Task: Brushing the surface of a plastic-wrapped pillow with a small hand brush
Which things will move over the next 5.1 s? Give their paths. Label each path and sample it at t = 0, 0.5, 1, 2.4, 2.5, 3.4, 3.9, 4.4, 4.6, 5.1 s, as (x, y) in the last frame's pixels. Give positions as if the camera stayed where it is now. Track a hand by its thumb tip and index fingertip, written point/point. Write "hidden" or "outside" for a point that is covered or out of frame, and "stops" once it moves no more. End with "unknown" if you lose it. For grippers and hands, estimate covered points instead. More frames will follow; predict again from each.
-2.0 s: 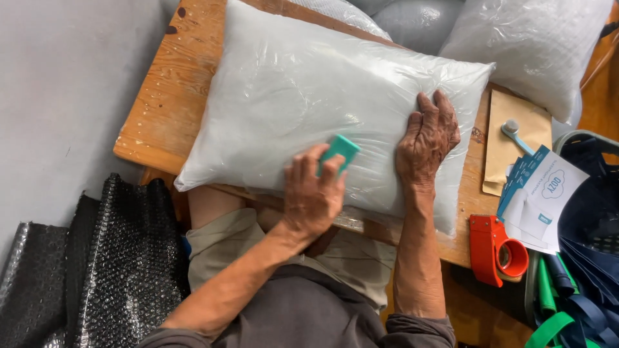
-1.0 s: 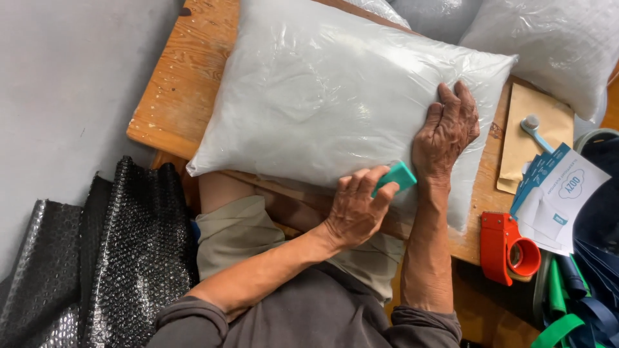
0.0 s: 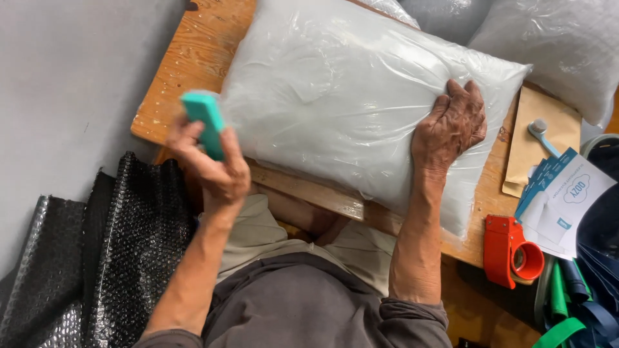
teal hand brush: (206, 122) (265, 145) (182, 94) (434, 101) (454, 109) outside (342, 5) outside (416, 4) outside
left hand: (235, 130)/(210, 124) (280, 152)/(265, 148) (196, 99)/(179, 88) (427, 123)/(436, 101) (445, 129)/(457, 114) (309, 12)/outside (338, 34)/outside outside (408, 32)/outside outside
right hand: (446, 96)/(450, 84) (445, 99)/(448, 86) (444, 101)/(449, 87) (477, 118)/(478, 94) (476, 119)/(480, 95) (469, 122)/(481, 100) (469, 123)/(482, 101) (466, 126)/(479, 103) stops

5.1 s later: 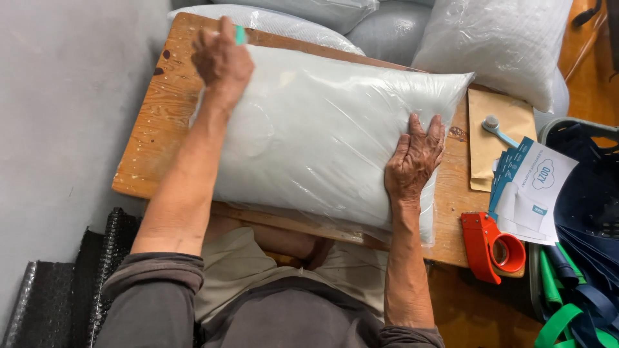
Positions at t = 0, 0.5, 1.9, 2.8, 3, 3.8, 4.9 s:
teal hand brush: (237, 38) (269, 21) (248, 39) (179, 156) (179, 206) (196, 257) (279, 205)
left hand: (237, 48)/(235, 37) (277, 29)/(267, 23) (244, 42)/(243, 34) (177, 172)/(173, 140) (181, 222)/(177, 191) (170, 247)/(166, 230) (202, 148)/(178, 124)
right hand: (407, 136)/(415, 114) (406, 137)/(415, 115) (409, 137)/(416, 116) (411, 135)/(414, 116) (412, 135)/(415, 116) (209, 265)/(190, 253) (300, 213)/(275, 198)

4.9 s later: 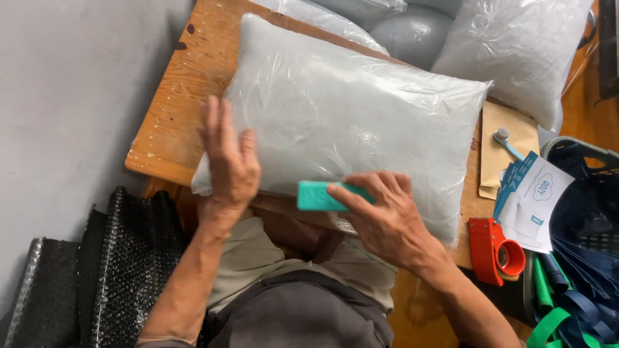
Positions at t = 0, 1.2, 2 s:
teal hand brush: (332, 196) (339, 43) (456, 227)
left hand: (248, 132)/(226, 105) (310, 174)/(285, 138) (322, 176)/(294, 136)
right hand: (349, 206)/(333, 190) (351, 57)/(350, 54) (459, 233)/(449, 241)

